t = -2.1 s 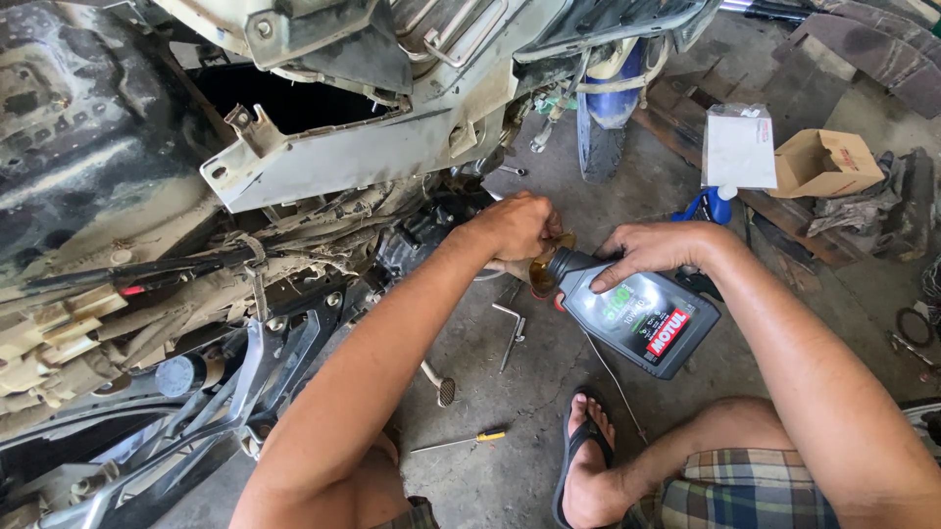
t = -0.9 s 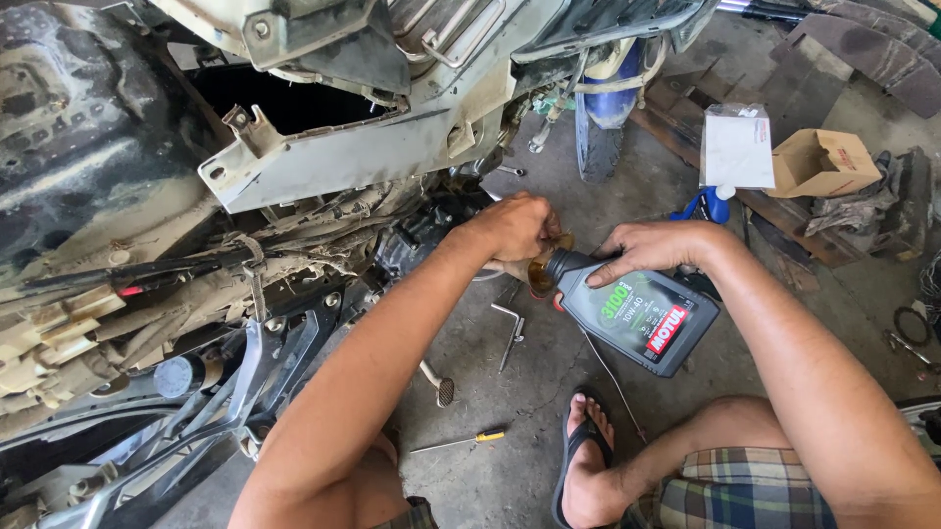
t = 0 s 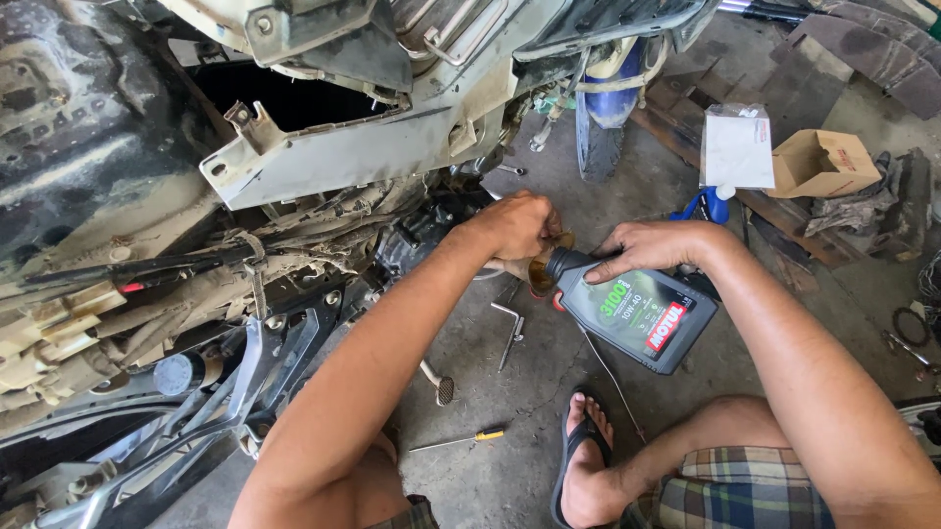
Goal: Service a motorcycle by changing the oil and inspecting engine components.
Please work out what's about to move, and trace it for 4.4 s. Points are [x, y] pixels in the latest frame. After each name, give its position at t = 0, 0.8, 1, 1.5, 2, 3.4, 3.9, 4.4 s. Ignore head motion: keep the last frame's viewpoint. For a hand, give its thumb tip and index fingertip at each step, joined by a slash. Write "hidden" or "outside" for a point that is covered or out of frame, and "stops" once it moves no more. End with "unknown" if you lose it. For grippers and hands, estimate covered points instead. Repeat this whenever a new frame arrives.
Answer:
grey Motul oil bottle: [632, 310] [621, 310] [619, 308] [625, 303] [624, 299] [624, 295] stops
right hand: [604, 281]/[611, 286] [594, 295]/[592, 275] [595, 292]/[587, 266] [597, 281]/[588, 253] [598, 277]/[591, 245] [599, 274]/[598, 232] [602, 263]/[604, 241] [603, 252]/[606, 254]

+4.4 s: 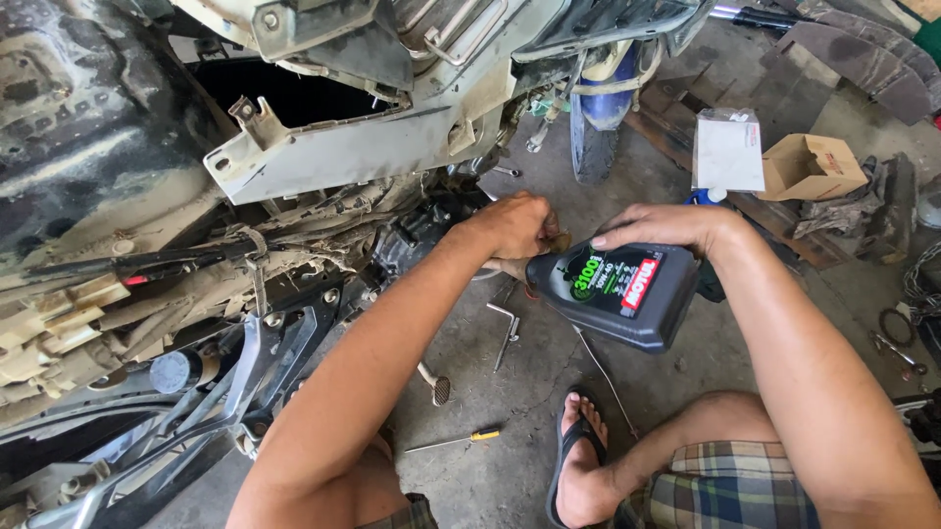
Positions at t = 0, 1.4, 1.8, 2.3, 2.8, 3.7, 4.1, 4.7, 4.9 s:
grey Motul oil bottle: [617, 289] [615, 272] [616, 269] [617, 267] [617, 267] [601, 295] [598, 265] [601, 246] [601, 246]
tan plastic funnel: [522, 269] [524, 267] [524, 267] [525, 267] [524, 266] [544, 259] [562, 253] [568, 252] [552, 275]
right hand: [602, 251]/[604, 253] [609, 226]/[614, 241] [610, 223]/[613, 239] [611, 219]/[614, 235] [610, 218]/[613, 235] [631, 309]/[614, 266] [599, 285]/[624, 261] [555, 305]/[560, 296] [509, 305]/[526, 307]

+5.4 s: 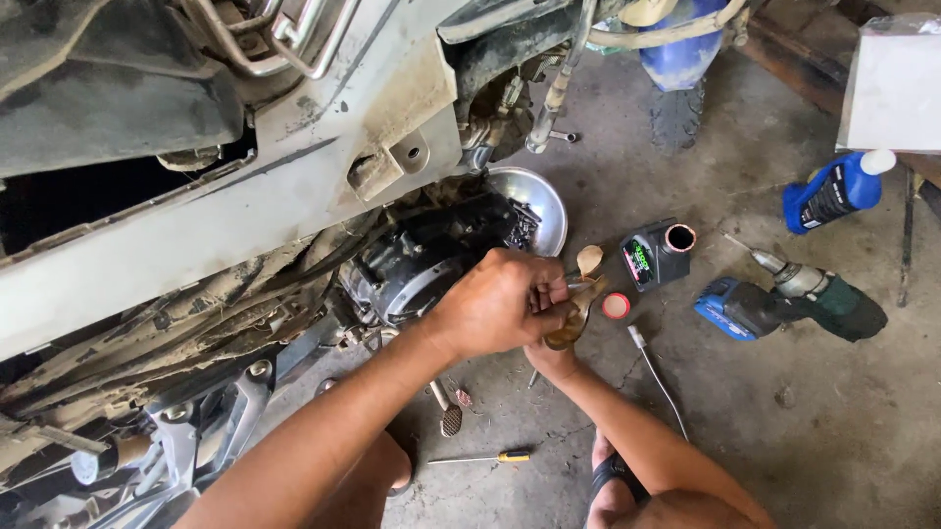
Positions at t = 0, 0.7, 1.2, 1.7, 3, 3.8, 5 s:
tan plastic funnel: [569, 316] [567, 298] [576, 277] [579, 273] [578, 272] [795, 286] [689, 220]
left hand: [561, 324]/[552, 305] [476, 260]/[479, 236] [467, 253]/[474, 231] stops
right hand: [523, 319]/[530, 311] [509, 301]/[510, 294] [507, 291]/[518, 279] [508, 288]/[517, 279] [504, 287]/[515, 279] [681, 259]/[721, 255] [539, 280]/[543, 276]

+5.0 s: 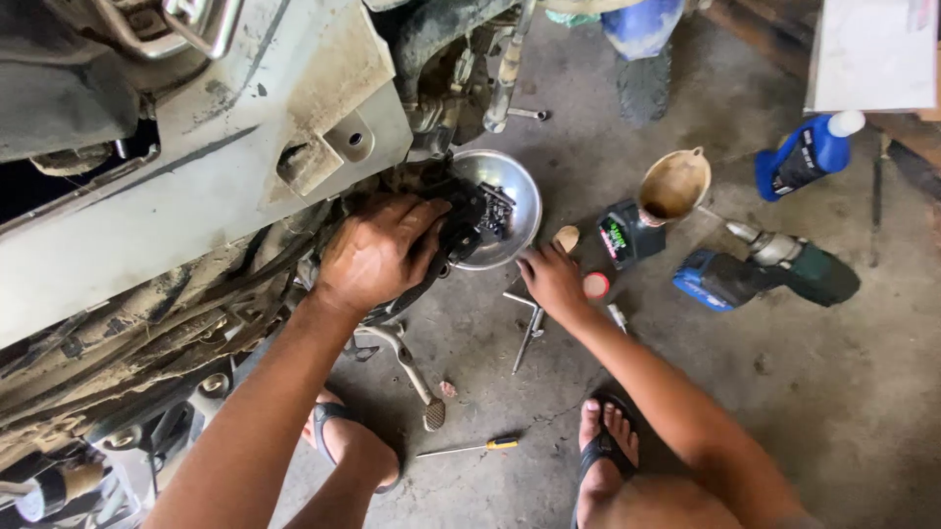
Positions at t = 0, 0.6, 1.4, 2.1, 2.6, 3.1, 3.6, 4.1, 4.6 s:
black oil filler cap: hidden [508, 214] [445, 273] stops
right hand: [521, 259]/[524, 256] [510, 229]/[522, 224] [455, 277]/[448, 270] [447, 278]/[446, 265] [444, 271]/[453, 273] [442, 262]/[442, 288] [443, 265]/[445, 281] [444, 278]/[452, 274] [448, 265]/[448, 279]

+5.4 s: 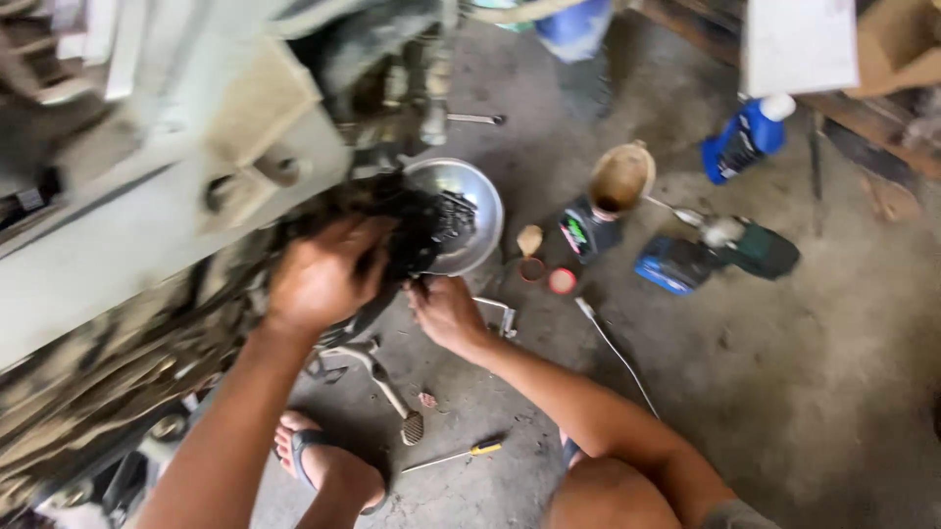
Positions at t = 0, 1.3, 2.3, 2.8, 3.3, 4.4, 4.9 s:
green-handled pliers: [498, 275] [498, 275] [421, 339] [427, 336] [425, 339] [430, 328] [483, 341]
left hand: [386, 253]/[387, 226] [381, 239]/[390, 226] [372, 248]/[379, 227] [374, 249]/[380, 227] [379, 269]/[391, 254] [411, 260]/[418, 241] [430, 251]/[432, 233]
right hand: [416, 286]/[413, 288] [502, 265]/[504, 258] [425, 332]/[432, 353] [426, 329]/[414, 354] [416, 330]/[410, 355] [424, 321]/[414, 349] [474, 348]/[473, 363]

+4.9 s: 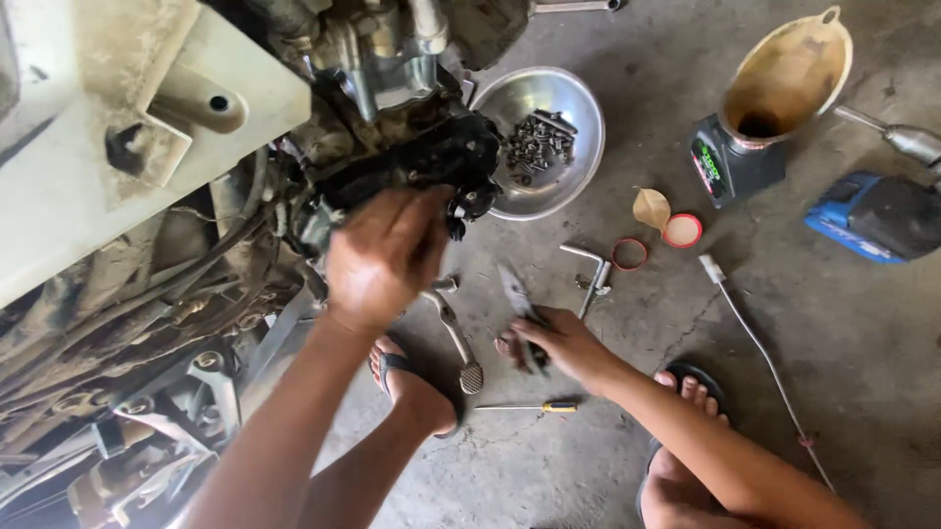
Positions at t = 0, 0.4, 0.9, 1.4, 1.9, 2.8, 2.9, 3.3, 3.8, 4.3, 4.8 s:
green-handled pliers: [523, 316] [614, 333] [608, 322] [613, 314] [610, 313] [595, 315] [591, 315] [591, 310] [590, 307] [576, 308] [591, 362]
left hand: [437, 216]/[436, 194] [416, 172]/[351, 142] [392, 232]/[296, 200] [348, 256]/[254, 228] [301, 288]/[256, 280] [355, 270]/[238, 237] [374, 257]/[280, 202] [441, 183]/[456, 141] [435, 256]/[449, 201] [435, 256]/[442, 208] [433, 252]/[439, 215]
right hand: [510, 324]/[511, 339] [597, 349]/[602, 349] [598, 357]/[620, 317] [613, 344]/[628, 303] [611, 346]/[625, 304] [595, 345]/[607, 308] [593, 343]/[604, 306] [594, 342]/[601, 308] [591, 343]/[594, 336] [564, 325]/[577, 325] outside

